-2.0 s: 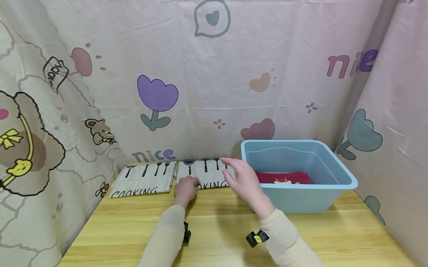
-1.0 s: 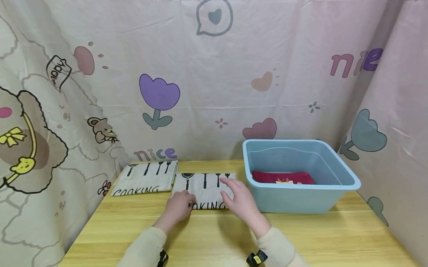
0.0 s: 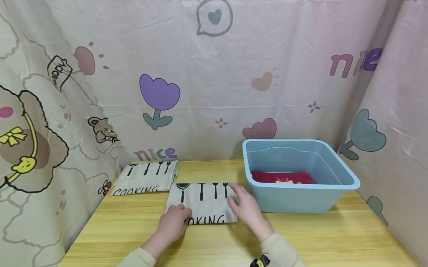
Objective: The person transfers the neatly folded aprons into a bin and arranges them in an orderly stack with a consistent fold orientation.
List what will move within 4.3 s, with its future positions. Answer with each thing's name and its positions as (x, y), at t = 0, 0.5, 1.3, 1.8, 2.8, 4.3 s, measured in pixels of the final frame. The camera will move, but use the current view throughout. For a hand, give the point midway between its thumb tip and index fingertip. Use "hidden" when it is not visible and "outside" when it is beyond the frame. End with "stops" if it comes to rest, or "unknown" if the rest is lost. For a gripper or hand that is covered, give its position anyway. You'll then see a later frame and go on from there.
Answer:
left hand: (182, 224) (182, 216) (164, 195) (163, 194) (160, 195) (159, 192)

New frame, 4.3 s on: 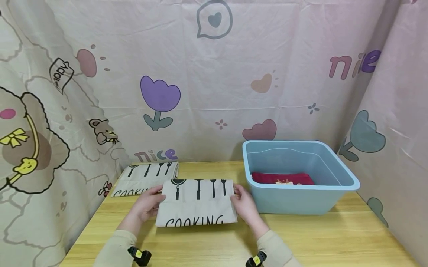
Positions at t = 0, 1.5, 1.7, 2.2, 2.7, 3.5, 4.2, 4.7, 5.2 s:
folded white apron with utensil print: (197, 202) (185, 187) (185, 184) (188, 174) (196, 166) (215, 155) (238, 149) (259, 147) (274, 149)
left hand: (159, 193) (143, 175) (141, 172) (144, 161) (150, 152) (168, 140) (190, 134) (211, 132) (228, 135)
right hand: (229, 192) (220, 174) (221, 170) (227, 161) (235, 152) (256, 144) (280, 138) (300, 135) (314, 137)

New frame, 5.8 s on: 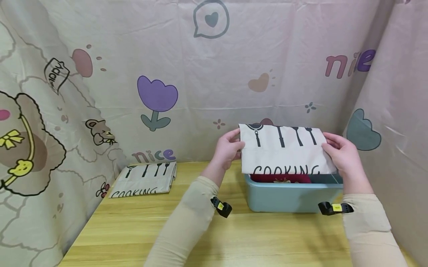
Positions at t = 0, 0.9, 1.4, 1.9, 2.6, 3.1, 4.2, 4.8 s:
folded white apron with utensil print: (286, 150) (292, 155) (293, 158) (282, 178) stops
left hand: (240, 136) (247, 142) (248, 144) (252, 143) (256, 146) (252, 150) (231, 155) (212, 158)
right hand: (321, 138) (325, 143) (325, 146) (320, 151) (305, 149) (297, 151) (277, 153) (257, 152)

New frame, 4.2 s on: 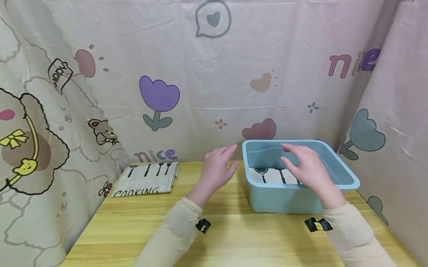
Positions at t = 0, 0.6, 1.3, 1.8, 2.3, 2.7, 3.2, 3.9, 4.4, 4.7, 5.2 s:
folded white apron with utensil print: (146, 179) (146, 179) (146, 179) (146, 179) (146, 179) (146, 179) (146, 179) (153, 183) (170, 191) (180, 195) (190, 200)
left hand: (233, 155) (213, 158) (189, 170) (174, 175) (161, 180) (157, 184) (156, 188) (166, 197) (183, 206) (193, 211) (204, 219)
right hand: (279, 153) (259, 153) (236, 162) (221, 169) (209, 179) (203, 187) (204, 188) (204, 186) (209, 184) (213, 183) (218, 184)

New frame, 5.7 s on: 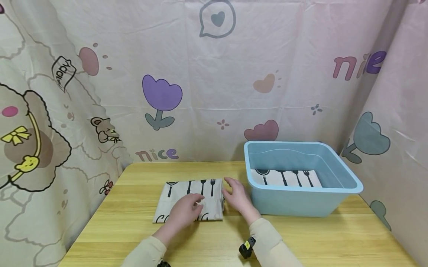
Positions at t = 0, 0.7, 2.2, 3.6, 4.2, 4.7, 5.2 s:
folded white apron with utensil print: (191, 200) (191, 200) (191, 201) (193, 201) (189, 196) (183, 192) (180, 182)
left hand: (198, 204) (166, 191) (152, 189) (159, 192) (154, 186) (148, 180) (142, 171)
right hand: (219, 185) (218, 189) (218, 189) (218, 193) (216, 188) (212, 182) (212, 172)

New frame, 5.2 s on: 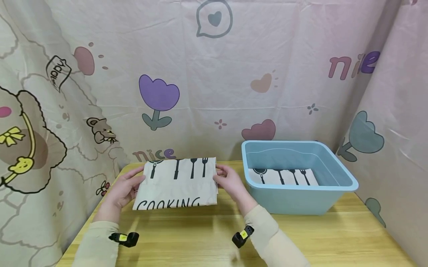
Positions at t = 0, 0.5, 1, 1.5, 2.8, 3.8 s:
folded white apron with utensil print: (178, 182) (178, 176) (191, 168) (214, 164) (271, 155) (288, 159)
left hand: (139, 171) (137, 165) (149, 154) (170, 149) (226, 140) (248, 145)
right hand: (209, 172) (212, 163) (228, 155) (250, 152) (305, 144) (322, 149)

